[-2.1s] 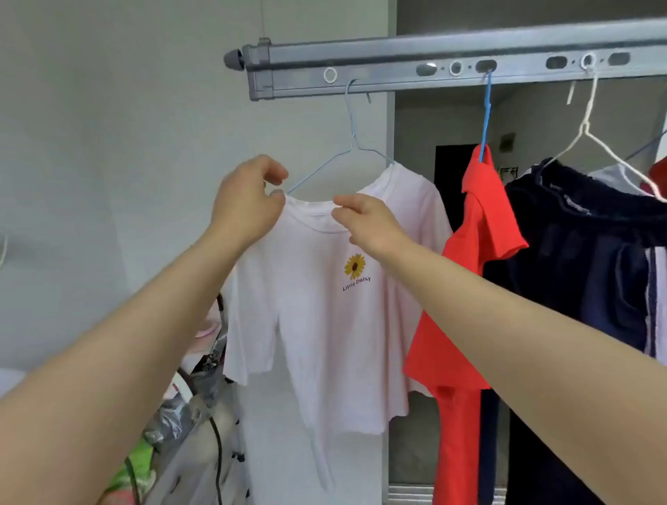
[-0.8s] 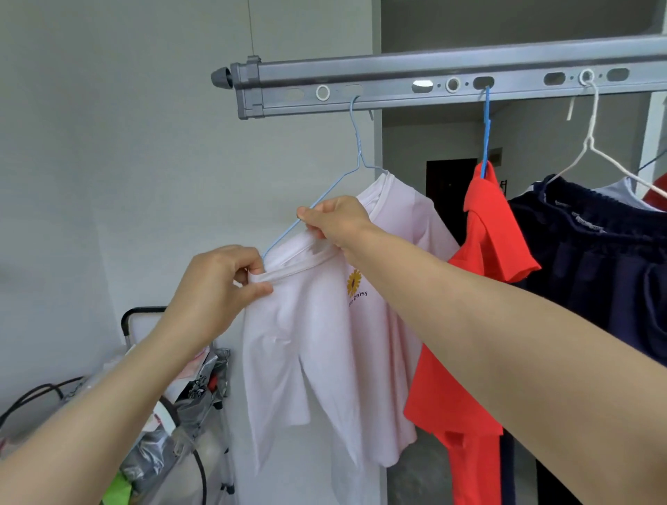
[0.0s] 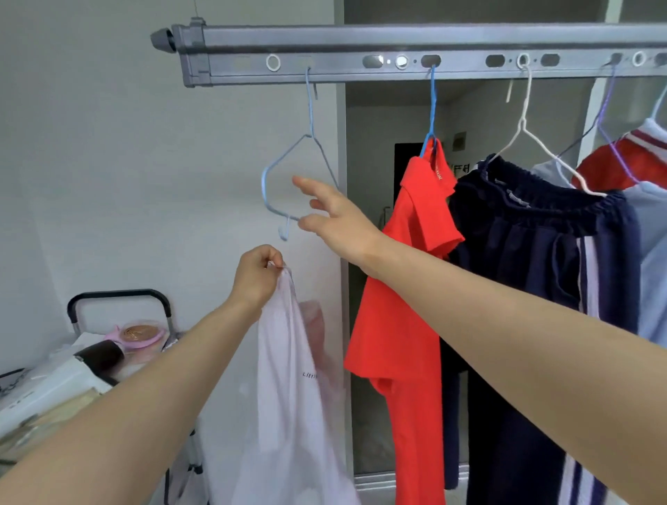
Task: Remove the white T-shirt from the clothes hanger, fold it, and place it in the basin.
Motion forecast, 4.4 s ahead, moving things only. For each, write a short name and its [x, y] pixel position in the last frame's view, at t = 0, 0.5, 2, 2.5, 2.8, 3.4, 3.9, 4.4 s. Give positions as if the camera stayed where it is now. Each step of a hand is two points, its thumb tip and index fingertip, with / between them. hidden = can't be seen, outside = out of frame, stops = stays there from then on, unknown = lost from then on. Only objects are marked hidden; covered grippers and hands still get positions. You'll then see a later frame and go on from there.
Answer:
white T-shirt with daisy print: [297, 401] [287, 474] outside outside outside outside outside outside
left hand: [266, 275]/[279, 266] [311, 334]/[318, 337] outside outside outside outside outside outside
right hand: [301, 221]/[292, 181] [330, 350]/[312, 330] outside outside unknown

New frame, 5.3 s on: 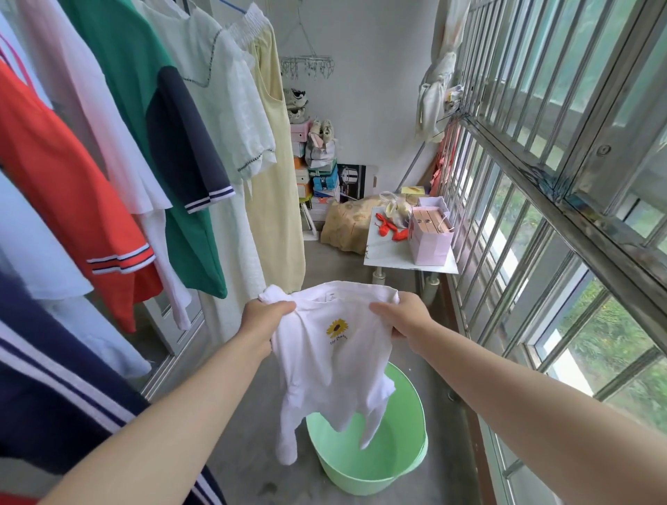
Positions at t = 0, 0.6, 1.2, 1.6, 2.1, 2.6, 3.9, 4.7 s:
white T-shirt with daisy print: [333, 359] [337, 391] [339, 379] [344, 380] [325, 372] [322, 358] [321, 362] [335, 380]
left hand: [295, 305]/[286, 302] [340, 304]/[331, 305] [352, 334]/[349, 316] [341, 310]/[341, 311] [312, 295]/[310, 292] [291, 285]/[299, 276] [287, 315]/[279, 287] [314, 358]/[309, 316]
right hand: [373, 310]/[373, 312] [336, 315]/[344, 318] [337, 309]/[337, 311] [329, 297]/[327, 305] [342, 319]/[345, 289] [336, 310]/[329, 295] [339, 325]/[353, 307] [361, 347]/[348, 319]

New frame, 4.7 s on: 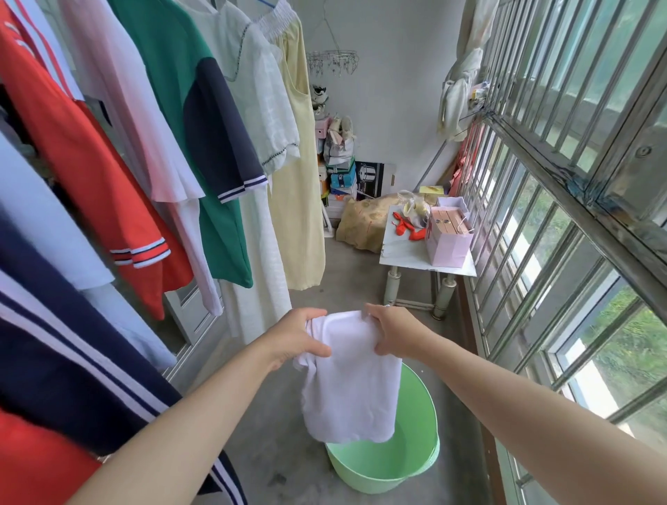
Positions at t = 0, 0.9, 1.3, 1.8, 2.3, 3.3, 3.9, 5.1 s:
white T-shirt with daisy print: [351, 377] [344, 363] [338, 354] [335, 359] [344, 383] [327, 399] [358, 366] [375, 399]
left hand: [332, 354]/[327, 312] [319, 311]/[307, 313] [266, 255]/[306, 275] [314, 327]/[309, 288] [317, 367]/[324, 326] [301, 366]/[293, 355] [317, 353]/[316, 347] [356, 396]/[356, 397]
right hand: [379, 346]/[366, 317] [365, 331]/[357, 321] [363, 305]/[353, 310] [368, 323]/[377, 283] [392, 351]/[355, 339] [380, 347]/[377, 359] [408, 343]/[390, 335] [398, 404]/[389, 395]

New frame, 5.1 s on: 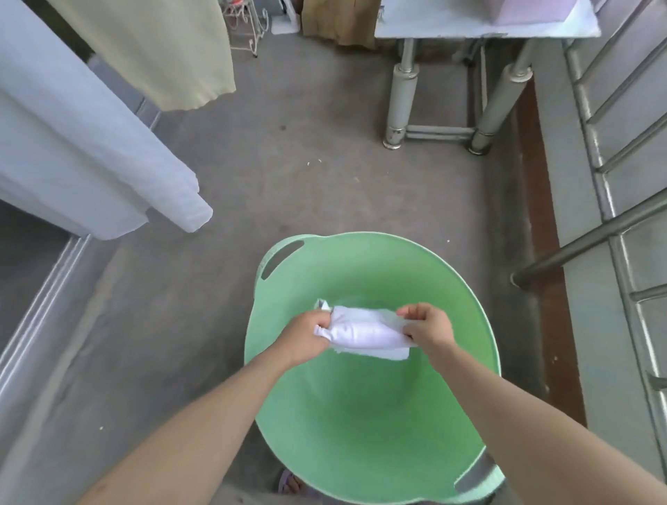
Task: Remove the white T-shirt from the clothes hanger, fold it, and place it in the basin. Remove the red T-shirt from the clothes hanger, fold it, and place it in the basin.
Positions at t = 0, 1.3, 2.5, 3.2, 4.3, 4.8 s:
white T-shirt with daisy print: [367, 332] [370, 363] [363, 356] [354, 342] stops
left hand: [324, 335]/[323, 337] [343, 359]/[343, 355] [332, 341]/[331, 321] [324, 315]/[328, 300] [313, 330]/[320, 324] [189, 265]/[203, 245]
right hand: [414, 334]/[396, 318] [393, 332]/[385, 333] [383, 332]/[368, 318] [381, 342]/[376, 333] [378, 316]/[359, 319] [280, 221]/[240, 238]

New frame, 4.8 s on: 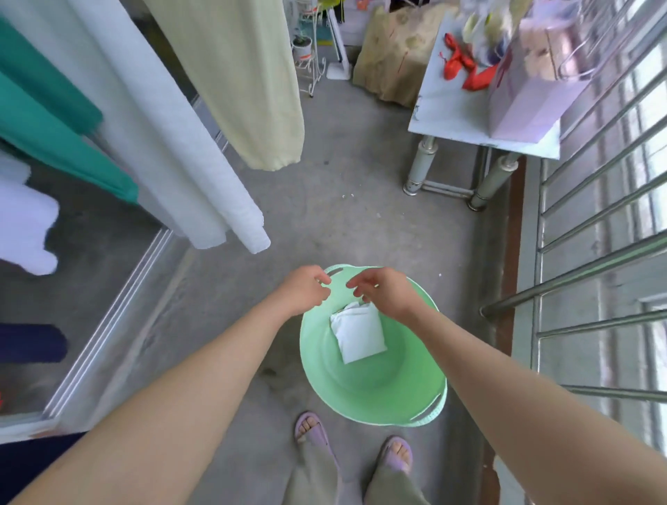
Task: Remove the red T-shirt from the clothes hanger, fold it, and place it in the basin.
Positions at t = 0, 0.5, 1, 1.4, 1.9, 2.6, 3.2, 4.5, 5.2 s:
left hand: [327, 292]/[330, 284] [211, 292]/[220, 278] unknown
right hand: [363, 285]/[348, 287] [245, 254]/[228, 279] unknown

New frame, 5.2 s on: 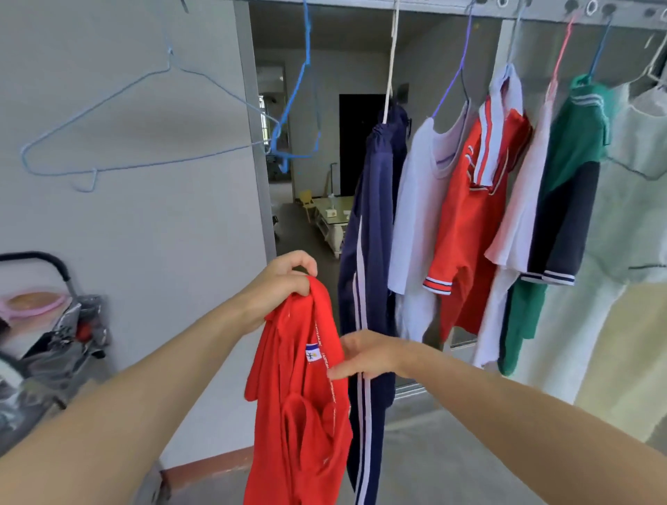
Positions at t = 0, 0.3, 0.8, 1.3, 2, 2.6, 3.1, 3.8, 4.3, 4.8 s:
red polo T-shirt: [300, 401] [395, 425] [598, 481] outside outside outside outside outside outside outside
left hand: [307, 293]/[315, 280] [404, 312]/[424, 298] [585, 340]/[580, 328] outside outside outside outside outside outside outside
right hand: [327, 376]/[323, 363] [411, 400]/[403, 398] outside outside outside outside outside outside outside outside

